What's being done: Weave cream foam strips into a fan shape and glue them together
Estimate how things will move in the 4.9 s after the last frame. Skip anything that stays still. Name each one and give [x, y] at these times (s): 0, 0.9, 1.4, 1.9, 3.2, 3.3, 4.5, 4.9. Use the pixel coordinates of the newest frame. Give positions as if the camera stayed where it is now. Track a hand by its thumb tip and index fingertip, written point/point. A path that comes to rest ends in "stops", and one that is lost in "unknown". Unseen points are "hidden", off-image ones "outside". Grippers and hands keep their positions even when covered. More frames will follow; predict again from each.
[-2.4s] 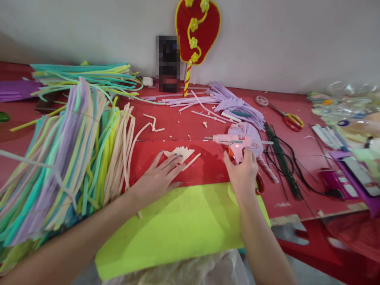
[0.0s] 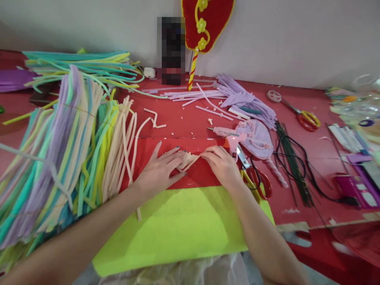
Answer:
right hand: [208, 157]/[199, 155] [194, 165]/[192, 163] [194, 165]/[192, 162] [196, 165]/[195, 159] [198, 162]/[199, 159] [198, 162]/[199, 159] [201, 160]/[201, 156] [201, 160]/[201, 156]

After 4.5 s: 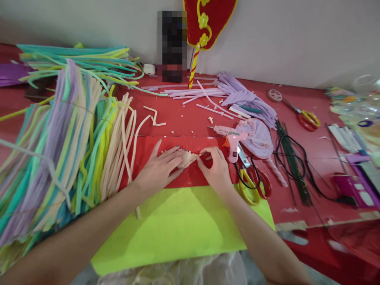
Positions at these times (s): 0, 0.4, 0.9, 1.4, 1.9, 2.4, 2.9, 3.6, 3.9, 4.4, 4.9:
right hand: [202, 158]/[202, 155] [201, 159]/[201, 155] [199, 159]/[200, 155] [196, 162]/[199, 155] [194, 163]/[198, 155] [193, 164]/[198, 155] [194, 164]/[197, 155] [195, 166]/[192, 160] [193, 168]/[186, 168] stops

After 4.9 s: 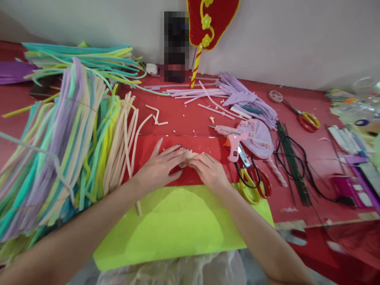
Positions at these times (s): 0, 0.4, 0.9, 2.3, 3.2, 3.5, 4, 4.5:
right hand: [194, 165]/[188, 165] [195, 166]/[187, 166] [195, 166]/[187, 166] [194, 166]/[187, 166] [189, 189]/[188, 167] stops

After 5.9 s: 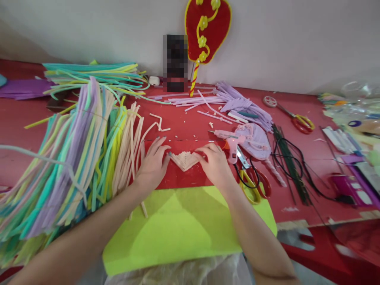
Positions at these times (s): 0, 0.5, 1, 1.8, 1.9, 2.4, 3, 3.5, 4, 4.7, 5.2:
cream woven strip fan: [185, 160] [185, 160] [186, 156] [190, 136] [189, 135] [190, 142] [193, 145] [192, 147] [191, 146] [190, 146] [193, 149]
left hand: [169, 155]/[172, 150] [169, 151]/[169, 142] [180, 159]/[178, 160] [183, 143]/[181, 145] [182, 141]/[180, 144] [186, 148]/[183, 144] [183, 148]/[180, 148] [181, 148]/[179, 148] [183, 147]/[181, 146] [184, 148]/[182, 146] [185, 150]/[183, 148]
right hand: [198, 154]/[195, 152] [194, 158]/[198, 158] [198, 152]/[198, 149] [192, 162]/[186, 159] [192, 166]/[186, 173] [199, 149]/[196, 148] [196, 151]/[194, 149] [194, 152]/[193, 149] [196, 152]/[193, 151] [195, 153]/[192, 151] [192, 157]/[189, 155]

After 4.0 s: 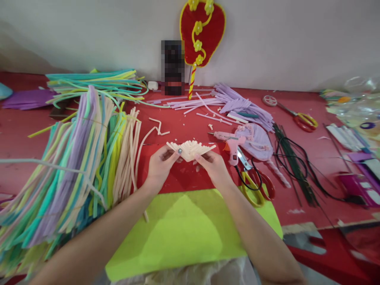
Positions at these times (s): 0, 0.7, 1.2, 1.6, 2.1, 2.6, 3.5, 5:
left hand: [181, 150]/[179, 150] [182, 151]/[181, 149] [184, 153]/[182, 152] [189, 160]/[188, 159] [188, 158]/[185, 156] [187, 156]/[184, 155] [188, 160]/[190, 162] [183, 155]/[185, 161]

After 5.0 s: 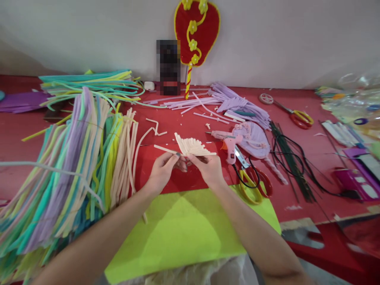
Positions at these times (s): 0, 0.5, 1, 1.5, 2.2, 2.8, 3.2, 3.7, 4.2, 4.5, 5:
right hand: [189, 155]/[186, 155] [189, 158]/[187, 157] [190, 159]/[187, 156] [189, 159]/[188, 158] [189, 161]/[188, 163] [192, 158]/[191, 158] [191, 160]/[191, 161] [195, 158]/[192, 154] [194, 154]/[193, 151] [196, 151]/[197, 146] [190, 152]/[191, 150]

